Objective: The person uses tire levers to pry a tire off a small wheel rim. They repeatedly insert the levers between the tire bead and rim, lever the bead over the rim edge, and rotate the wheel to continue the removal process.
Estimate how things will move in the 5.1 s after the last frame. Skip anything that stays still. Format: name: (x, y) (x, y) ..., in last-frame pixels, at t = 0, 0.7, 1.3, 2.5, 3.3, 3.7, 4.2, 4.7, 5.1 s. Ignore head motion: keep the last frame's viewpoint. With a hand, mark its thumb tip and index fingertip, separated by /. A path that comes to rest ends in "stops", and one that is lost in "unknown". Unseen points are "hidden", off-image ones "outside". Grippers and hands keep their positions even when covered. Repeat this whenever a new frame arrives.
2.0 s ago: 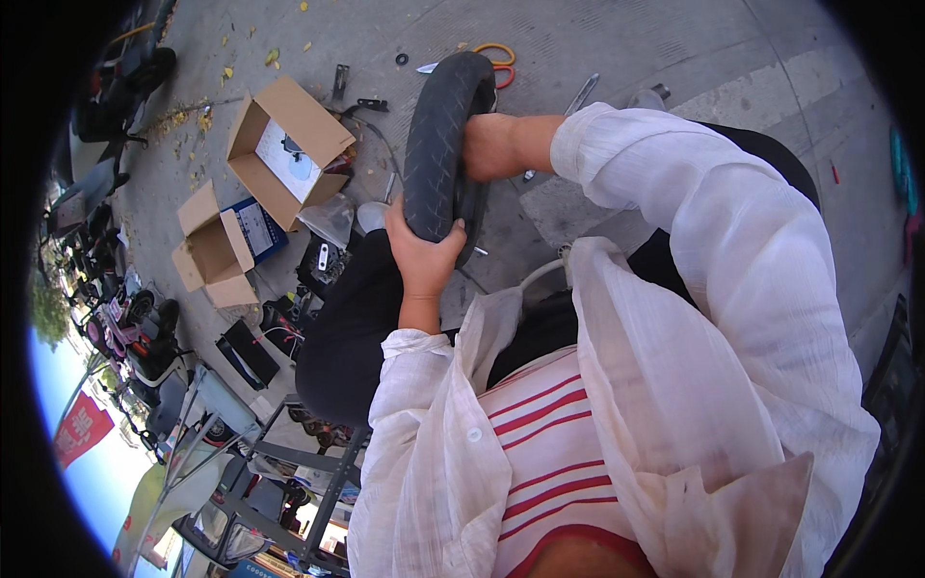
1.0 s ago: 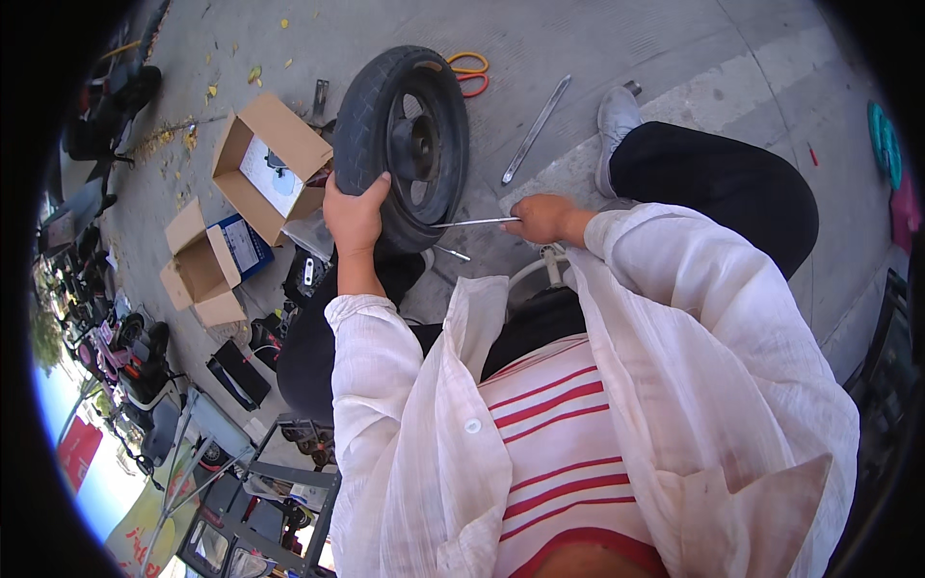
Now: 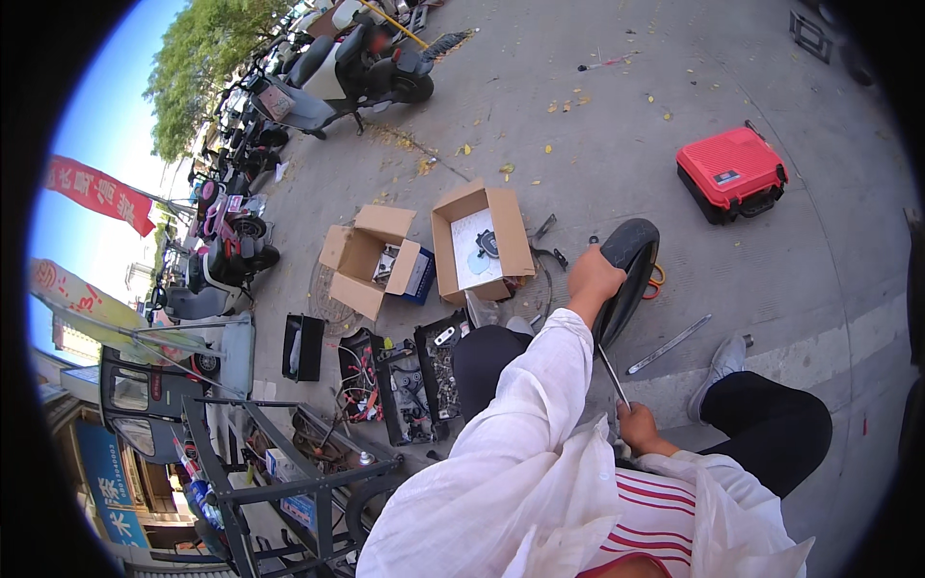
small wheel with black tire: (624, 277) (596, 290) (594, 291) (590, 299) (587, 313) (592, 312) (594, 316) stops
steel tire lever: (622, 394) (613, 391) (619, 394) (651, 372) (697, 497) (669, 482) (659, 354) (625, 342) (614, 335)
left hand: (616, 274)/(601, 256) (580, 272)/(552, 254) (575, 272)/(557, 264) (576, 311)/(557, 293) (578, 313)/(543, 293) (585, 314)/(551, 291) (577, 341)/(553, 305) (578, 354)/(553, 317) (578, 357)/(553, 321)
right hand: (619, 402)/(620, 415) (610, 402)/(617, 406) (617, 403)/(624, 408) (646, 378)/(659, 382) (626, 506)/(632, 499) (661, 480)/(671, 473) (647, 366)/(646, 365) (619, 355)/(622, 355) (618, 345)/(619, 345)

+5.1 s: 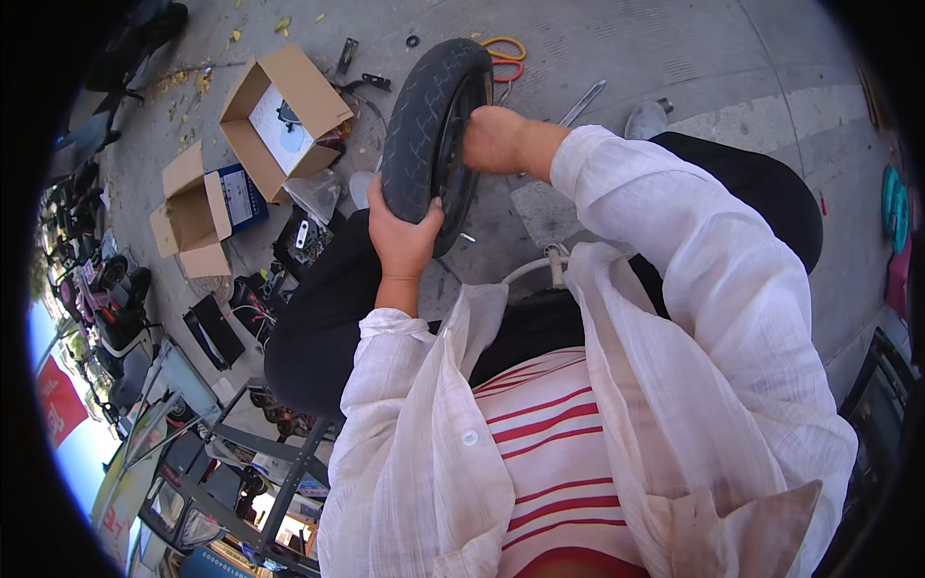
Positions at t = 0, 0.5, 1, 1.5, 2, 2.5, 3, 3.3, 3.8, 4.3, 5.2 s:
small wheel with black tire: (437, 142) (427, 138) (408, 127) (413, 118) (421, 104) (432, 92) (418, 110) (440, 148) (459, 157) (451, 157) (449, 155)
steel tire lever: (477, 147) (506, 164) (505, 222) (504, 238) (504, 235) (504, 227) (512, 210) (538, 210) (532, 185) (508, 169) (476, 158)
left hand: (437, 201)/(382, 172) (417, 188)/(368, 166) (373, 146)/(339, 137) (383, 119)/(340, 111) (398, 83)/(346, 79) (357, 62)/(370, 66) (412, 148)/(356, 143) (421, 185)/(371, 155) (456, 203)/(399, 174) (446, 212)/(391, 186) (447, 218)/(392, 190)
right hand: (487, 158)/(489, 156) (504, 181)/(510, 172) (496, 228)/(521, 234) (493, 239)/(514, 251) (499, 241)/(515, 257) (496, 231)/(515, 252) (504, 219)/(522, 226) (536, 217)/(554, 212) (542, 189)/(543, 188) (509, 193)/(510, 181) (490, 183)/(482, 172)

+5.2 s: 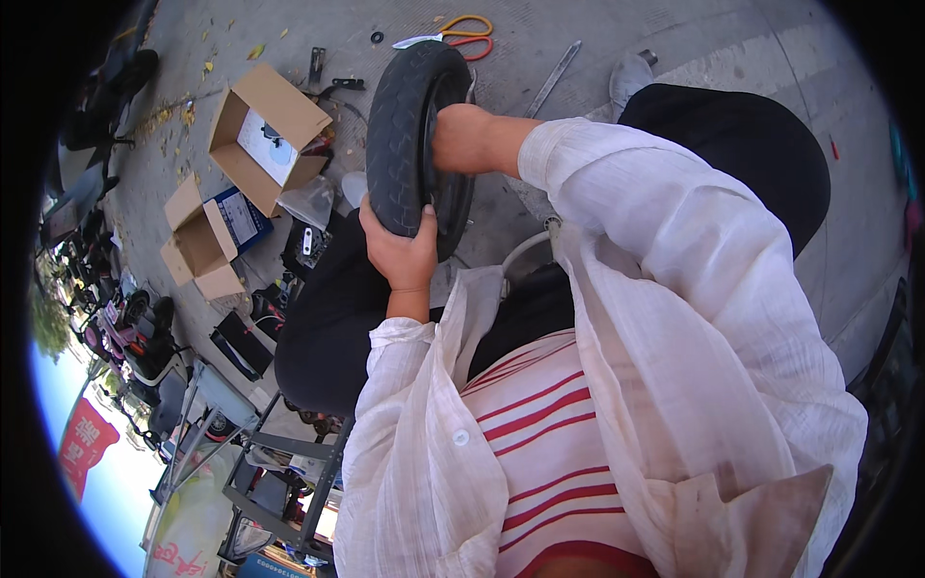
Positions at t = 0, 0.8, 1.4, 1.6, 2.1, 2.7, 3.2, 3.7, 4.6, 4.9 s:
small wheel with black tire: (421, 144) (423, 146) (394, 134) (387, 135) (397, 101) (417, 123) (399, 131) (393, 127) (432, 141) (417, 135)
steel tire lever: (454, 142) (454, 143) (494, 213) (489, 230) (483, 192) (511, 196) (491, 203) (525, 182) (476, 146) (493, 178)
left hand: (430, 208)/(370, 189) (429, 210)/(372, 193) (360, 152)/(323, 155) (336, 138)/(318, 149) (388, 127)/(346, 133) (413, 155)/(349, 143) (375, 149)/(336, 149) (360, 150)/(328, 145) (432, 211)/(377, 184) (405, 198)/(353, 181)
right hand: (471, 164)/(462, 155) (461, 164)/(459, 161) (481, 221)/(509, 219) (478, 236)/(503, 245) (483, 198)/(508, 215) (497, 213)/(526, 207) (477, 222)/(507, 224) (512, 193)/(532, 180) (471, 166)/(475, 162) (480, 196)/(490, 187)

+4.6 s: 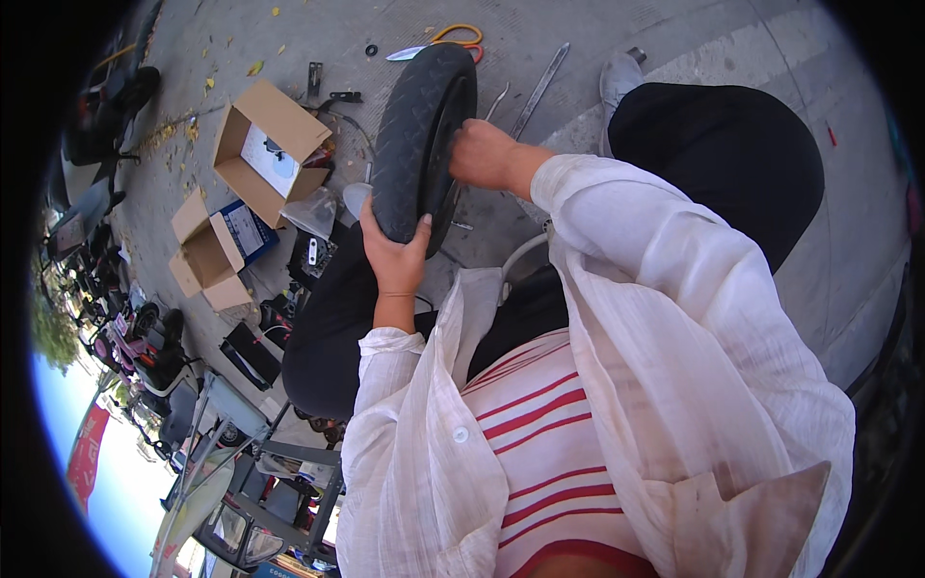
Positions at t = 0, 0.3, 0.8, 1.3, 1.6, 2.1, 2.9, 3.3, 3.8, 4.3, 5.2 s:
small wheel with black tire: (425, 149) (410, 144) (403, 137) (395, 138) (383, 134) (390, 124) (391, 100) (410, 114) (409, 115) (414, 139) (412, 138)
steel tire lever: (470, 152) (488, 183) (500, 168) (489, 207) (490, 208) (495, 187) (524, 183) (526, 177) (527, 175) (508, 201) (506, 154)
left hand: (427, 217)/(374, 193) (401, 205)/(351, 190) (399, 182)/(349, 170) (397, 168)/(350, 159) (376, 134)/(335, 144) (373, 103)/(338, 129) (401, 109)/(373, 122) (415, 115)/(375, 116) (456, 174)/(402, 168) (425, 186)/(381, 175) (402, 205)/(368, 182)
right hand: (466, 172)/(469, 168) (475, 201)/(486, 192) (470, 198)/(491, 187) (480, 206)/(506, 202) (486, 210)/(509, 217) (496, 192)/(523, 202) (522, 196)/(538, 194) (529, 189)/(541, 185) (532, 191)/(542, 181) (517, 215)/(523, 203) (495, 165)/(514, 156)

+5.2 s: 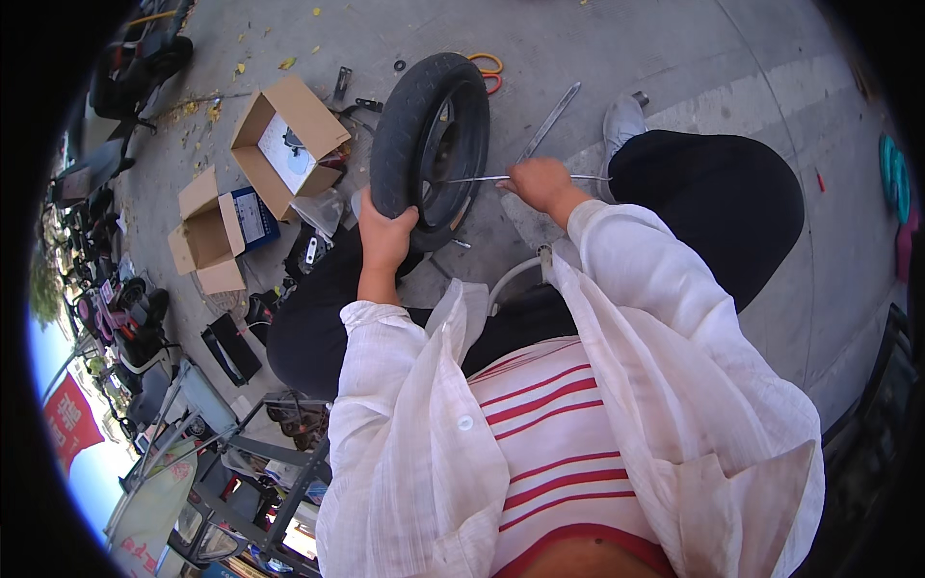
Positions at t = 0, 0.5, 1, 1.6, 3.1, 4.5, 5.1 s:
small wheel with black tire: (431, 149) (444, 156) (449, 152) (445, 154) (423, 137) (464, 129) (454, 118)
steel tire lever: (512, 178) (519, 179) (504, 187) (500, 193) (509, 185) (501, 179) (481, 209)
left hand: (413, 208)/(384, 183) (421, 219)/(391, 187) (428, 221)/(396, 185) (426, 217)/(388, 188) (390, 148)/(363, 150) (445, 172)/(400, 149) (433, 140)/(388, 127)
right hand: (501, 187)/(519, 181) (503, 189)/(516, 188) (493, 204)/(492, 203) (477, 209)/(488, 201) (490, 193)/(509, 191) (477, 199)/(487, 189) (473, 212)/(497, 222)

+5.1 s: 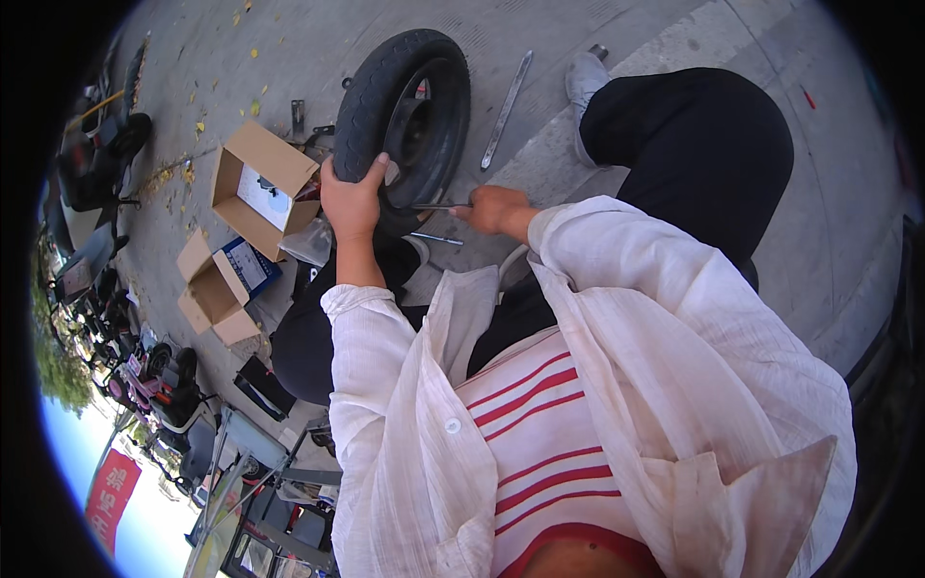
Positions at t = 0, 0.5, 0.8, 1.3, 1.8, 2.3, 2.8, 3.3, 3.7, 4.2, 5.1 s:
small wheel with black tire: (403, 127) (402, 115) (402, 108) (397, 106) (409, 106) (406, 156) (417, 176) (411, 174) (407, 172) (392, 169) (391, 146)
steel tire lever: (460, 207) (458, 204) (455, 204) (456, 212) (472, 198) (504, 195) (512, 182) (485, 186) (474, 187) (480, 219) (464, 224)
left hand: (387, 157)/(343, 154) (382, 120)/(336, 125) (377, 105)/(336, 116) (366, 89)/(314, 111) (371, 111)/(339, 110) (391, 181)/(350, 169) (418, 203)/(374, 185) (409, 204)/(361, 201) (407, 202)/(360, 198) (367, 179)/(339, 188) (354, 127)/(325, 147)
right hand: (452, 212)/(480, 214) (453, 205)/(477, 207) (452, 204)/(474, 208) (444, 215)/(463, 224) (455, 201)/(482, 208) (489, 214)/(506, 196) (505, 195)/(508, 185) (472, 219)/(479, 202) (462, 219)/(469, 203) (457, 231)/(480, 223) (452, 227)/(477, 230)

